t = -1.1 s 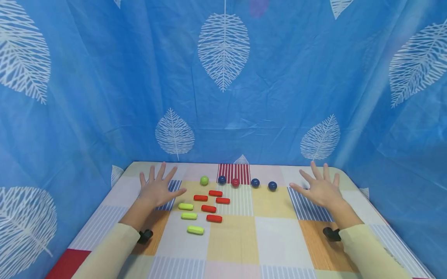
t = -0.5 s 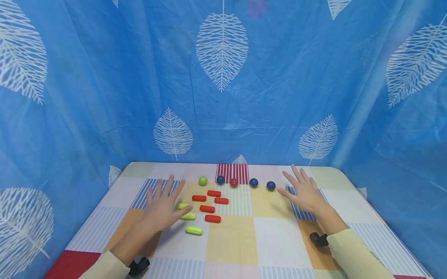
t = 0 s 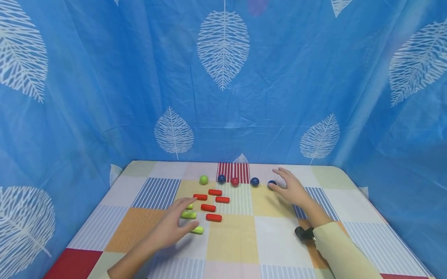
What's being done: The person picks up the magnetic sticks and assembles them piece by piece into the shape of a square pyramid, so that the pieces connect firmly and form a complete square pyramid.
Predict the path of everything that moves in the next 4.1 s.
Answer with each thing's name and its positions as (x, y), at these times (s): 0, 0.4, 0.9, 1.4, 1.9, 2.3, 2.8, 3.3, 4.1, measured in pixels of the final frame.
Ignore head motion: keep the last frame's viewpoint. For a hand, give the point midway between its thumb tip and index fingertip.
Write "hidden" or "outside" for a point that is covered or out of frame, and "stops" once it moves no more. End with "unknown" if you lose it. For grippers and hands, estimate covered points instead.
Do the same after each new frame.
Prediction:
yellow-green magnetic stick: (196, 229) (196, 229) (195, 229) (196, 229) (196, 228) (207, 224) (233, 216) (250, 214) (258, 221)
blue magnetic ball: (272, 184) (272, 184) (271, 185) (272, 185) (272, 185) (273, 191) (271, 201) (273, 212) (270, 221)
left hand: (199, 212) (199, 225) (196, 231) (195, 233) (197, 233) (210, 228) (235, 220) (252, 218) (258, 224)
right hand: (274, 178) (272, 181) (271, 184) (272, 185) (273, 185) (273, 191) (272, 202) (273, 214) (271, 223)

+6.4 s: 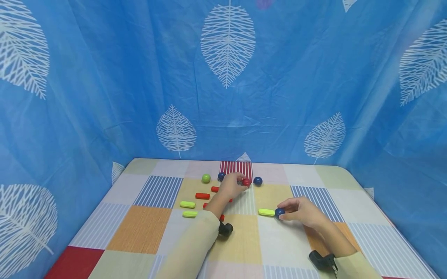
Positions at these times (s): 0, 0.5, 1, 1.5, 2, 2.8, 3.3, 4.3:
yellow-green magnetic stick: (267, 212) (266, 212) (266, 212) (267, 212) (267, 216) (265, 219) (264, 219) (269, 227)
blue magnetic ball: (280, 213) (279, 212) (280, 213) (280, 214) (280, 217) (278, 220) (277, 219) (282, 237)
red magnetic ball: (246, 182) (247, 183) (246, 184) (248, 189) (248, 211) (251, 218) (250, 217) (257, 218)
left hand: (249, 183) (250, 183) (250, 184) (251, 190) (252, 213) (253, 221) (244, 216) (223, 221)
right hand: (280, 215) (280, 214) (280, 215) (280, 216) (281, 219) (279, 222) (274, 219) (266, 227)

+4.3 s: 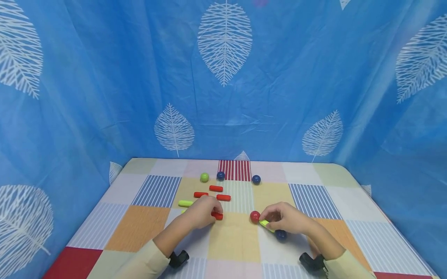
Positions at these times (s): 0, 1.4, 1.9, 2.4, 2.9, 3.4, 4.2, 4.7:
yellow-green magnetic stick: (267, 226) (272, 219) stops
red magnetic ball: (255, 216) (269, 208) stops
red magnetic stick: (217, 215) (225, 212) (241, 208) (255, 206) stops
left hand: (221, 220) (230, 217) (244, 211) (258, 210) (261, 209) (261, 201) (259, 179) (260, 182)
right hand: (265, 226) (272, 221) stops

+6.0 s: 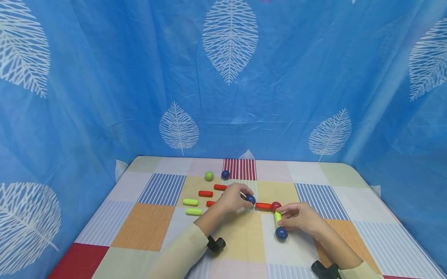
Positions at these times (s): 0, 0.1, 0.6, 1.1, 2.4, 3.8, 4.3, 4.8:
yellow-green magnetic stick: (278, 219) (278, 218) (278, 218) (278, 219) (266, 229) (263, 232) stops
blue magnetic ball: (281, 233) (281, 233) (282, 233) (281, 234) (251, 231) stops
red magnetic ball: (276, 206) (276, 206) (276, 206) (275, 207) (280, 228) (278, 234) stops
red magnetic stick: (263, 206) (263, 206) (263, 206) (263, 207) (273, 214) (275, 220) stops
blue magnetic ball: (251, 200) (249, 202) (250, 205) (250, 206) (269, 204) (272, 208) stops
left hand: (255, 202) (254, 204) (254, 208) (250, 207) (256, 235) (226, 217) (207, 211) (199, 214)
right hand: (279, 220) (279, 220) (279, 220) (279, 208) (279, 230) (277, 214) (274, 208) (273, 208)

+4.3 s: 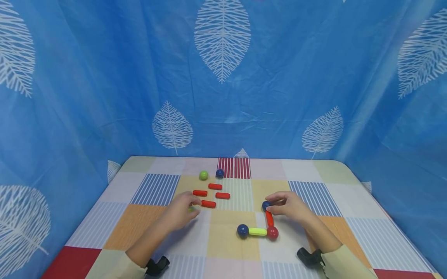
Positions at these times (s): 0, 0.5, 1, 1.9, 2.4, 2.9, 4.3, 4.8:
yellow-green magnetic stick: (188, 211) (189, 211) (189, 212) (220, 205) (239, 202) (251, 200) (255, 204) (255, 204)
left hand: (202, 211) (194, 214) (194, 215) (224, 209) (243, 206) (256, 204) (246, 189) (227, 170)

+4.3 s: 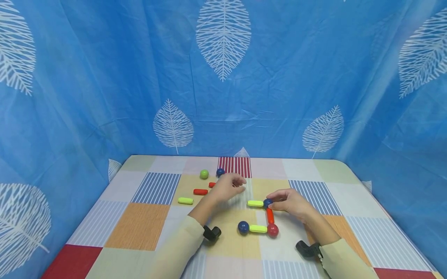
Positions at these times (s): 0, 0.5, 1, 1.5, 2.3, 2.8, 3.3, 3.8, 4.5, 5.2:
blue magnetic ball: (221, 172) (220, 172) (220, 171) (220, 172) (231, 181) (237, 192) (241, 201) stops
left hand: (247, 187) (228, 169) (225, 172) (225, 173) (236, 182) (242, 193) (245, 202) (245, 205) (234, 202) (206, 198)

